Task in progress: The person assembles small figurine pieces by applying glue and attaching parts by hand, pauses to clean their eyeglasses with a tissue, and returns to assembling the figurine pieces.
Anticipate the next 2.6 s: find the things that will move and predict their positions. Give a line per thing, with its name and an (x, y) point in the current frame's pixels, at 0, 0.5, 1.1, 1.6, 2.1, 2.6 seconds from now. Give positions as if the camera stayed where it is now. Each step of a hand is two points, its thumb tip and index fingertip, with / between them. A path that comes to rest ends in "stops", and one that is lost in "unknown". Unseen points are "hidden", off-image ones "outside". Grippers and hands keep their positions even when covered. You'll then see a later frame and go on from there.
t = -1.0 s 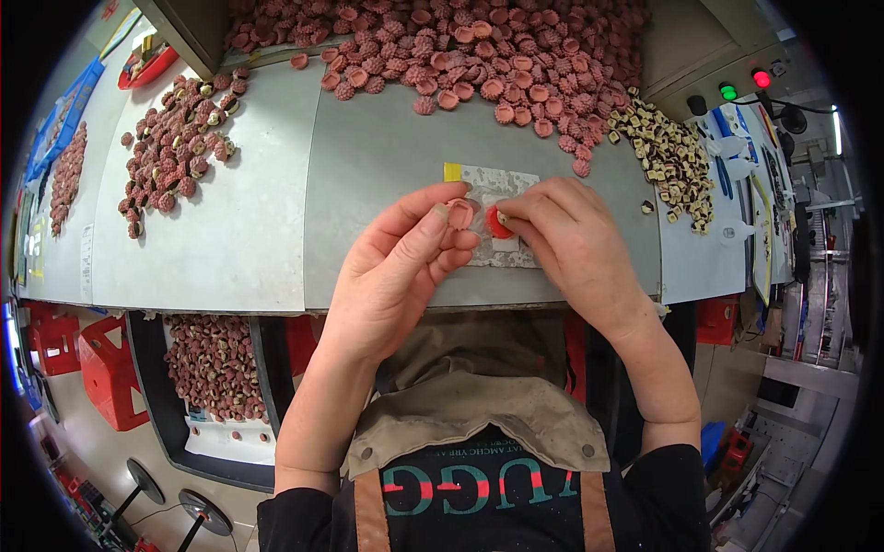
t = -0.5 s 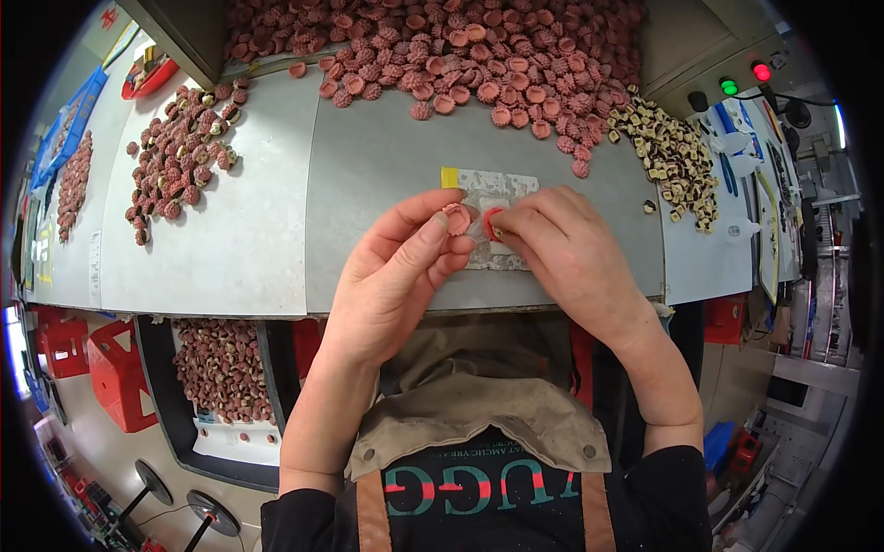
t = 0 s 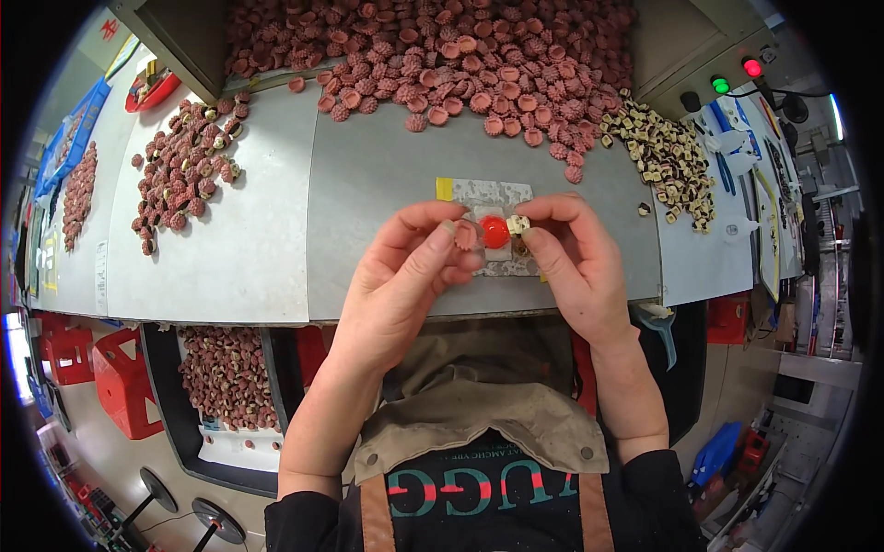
pink bumpy figurine shell: (466, 236) (476, 236) (488, 250) (498, 261) (496, 269) (503, 265)
small cream and brown figurine body: (518, 226) (491, 235) (500, 242) (510, 266) (508, 273) (493, 260)
left hand: (436, 234)/(456, 209) (466, 244)/(467, 217) (482, 254)/(480, 230) (504, 274)/(469, 207) (505, 287)/(486, 230) (485, 248)/(471, 197)
right hand: (524, 238)/(519, 219) (502, 247)/(497, 223) (497, 252)/(511, 227) (482, 277)/(497, 236) (487, 272)/(512, 249) (487, 274)/(508, 240)

